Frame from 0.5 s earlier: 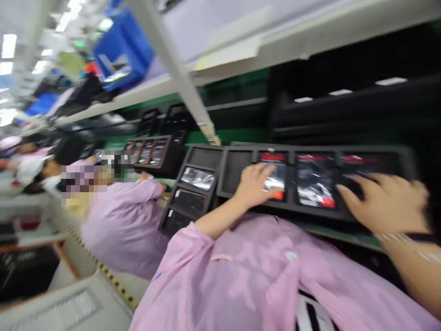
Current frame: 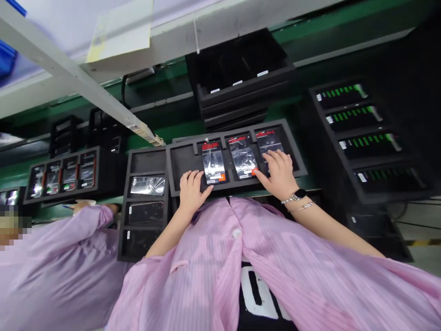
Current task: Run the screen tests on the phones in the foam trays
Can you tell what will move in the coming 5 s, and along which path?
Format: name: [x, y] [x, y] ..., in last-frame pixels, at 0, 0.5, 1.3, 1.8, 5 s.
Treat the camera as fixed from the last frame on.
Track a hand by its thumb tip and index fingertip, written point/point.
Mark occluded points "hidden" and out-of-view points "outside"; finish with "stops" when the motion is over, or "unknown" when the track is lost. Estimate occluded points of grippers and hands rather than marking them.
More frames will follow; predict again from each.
film-wrapped smartphone: [243, 156] [243, 156] [243, 156] [243, 156] [242, 147]
film-wrapped smartphone: [271, 149] [271, 149] [271, 149] [271, 149] [284, 134]
left hand: [212, 185]/[203, 172] [219, 193]/[208, 176] [219, 191]/[207, 173] [219, 187]/[208, 171] [235, 132]/[225, 126]
right hand: [255, 171]/[262, 156] [241, 188]/[247, 167] [260, 189]/[268, 168] [242, 191]/[244, 170] [286, 128]/[288, 123]

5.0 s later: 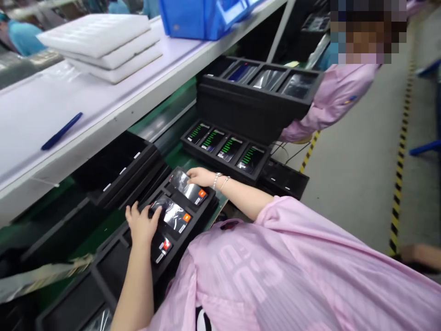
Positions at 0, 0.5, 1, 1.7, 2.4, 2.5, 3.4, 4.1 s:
film-wrapped smartphone: [188, 188] [187, 190] [187, 190] [192, 197] stops
right hand: [188, 182]/[187, 178] [183, 184]/[183, 181] [184, 187]/[185, 183] [195, 208]/[187, 190] [198, 245]/[191, 223] [198, 245]/[191, 222] [202, 235]/[197, 215] [211, 205]/[210, 184]

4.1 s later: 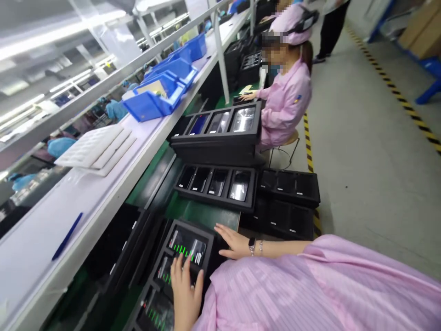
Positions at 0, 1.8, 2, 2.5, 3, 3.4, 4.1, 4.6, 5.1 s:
left hand: [196, 272]/[190, 256] [232, 238]/[229, 230] [232, 256]/[234, 252] outside [194, 330]/[181, 323] [195, 330]/[177, 323] [170, 315]/[165, 304] [162, 276]/[169, 281] [160, 323]/[160, 310]

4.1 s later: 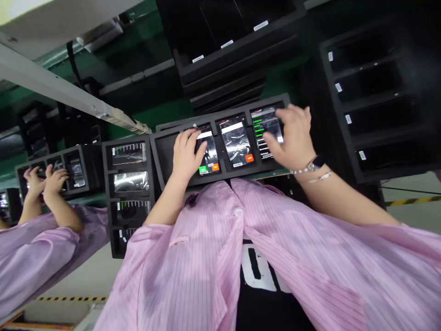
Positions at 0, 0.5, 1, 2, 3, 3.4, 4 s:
left hand: [206, 143]/[200, 131] [212, 110]/[206, 120] [198, 139]/[198, 130] [204, 165]/[200, 157] [170, 169]/[140, 160] [172, 171]/[141, 154] [209, 182]/[201, 167]
right hand: [262, 135]/[268, 114] [234, 104]/[239, 109] [270, 91]/[258, 86] [239, 174]/[236, 156] [298, 145]/[298, 138] [313, 138]/[312, 130] [243, 179]/[240, 165]

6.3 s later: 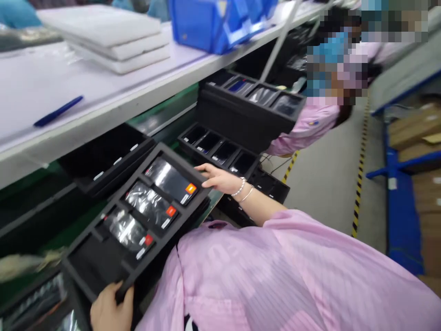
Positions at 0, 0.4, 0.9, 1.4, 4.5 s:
black foam tray with three phones: [138, 221] [135, 227] [145, 221] [252, 147] [213, 162]
film-wrapped smartphone: [150, 205] [166, 201] [177, 195] [253, 147] [230, 160]
film-wrapped smartphone: [172, 180] [188, 186] [200, 183] [297, 139] [249, 168]
black foam tray with four phones: hidden hidden hidden [145, 225] [177, 216]
left hand: [131, 283]/[129, 284] outside/[92, 318] outside/[58, 329] [166, 208]/[158, 195] unknown
right hand: [205, 185]/[197, 170] [214, 192]/[201, 184] [227, 184]/[214, 183] [344, 160]/[342, 159] [213, 195]/[214, 191]

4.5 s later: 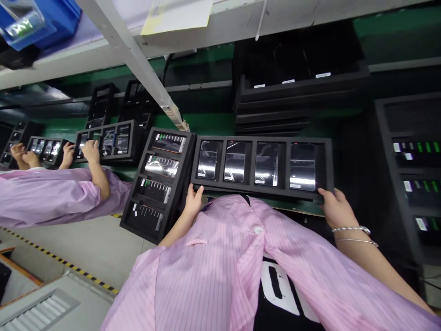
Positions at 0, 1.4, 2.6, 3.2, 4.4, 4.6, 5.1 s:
right hand: [319, 188]/[325, 186] [257, 170]/[266, 156] [273, 188]/[277, 178] [270, 185]/[273, 177] [284, 179]/[290, 157] [274, 183]/[279, 168] [260, 187]/[264, 176]

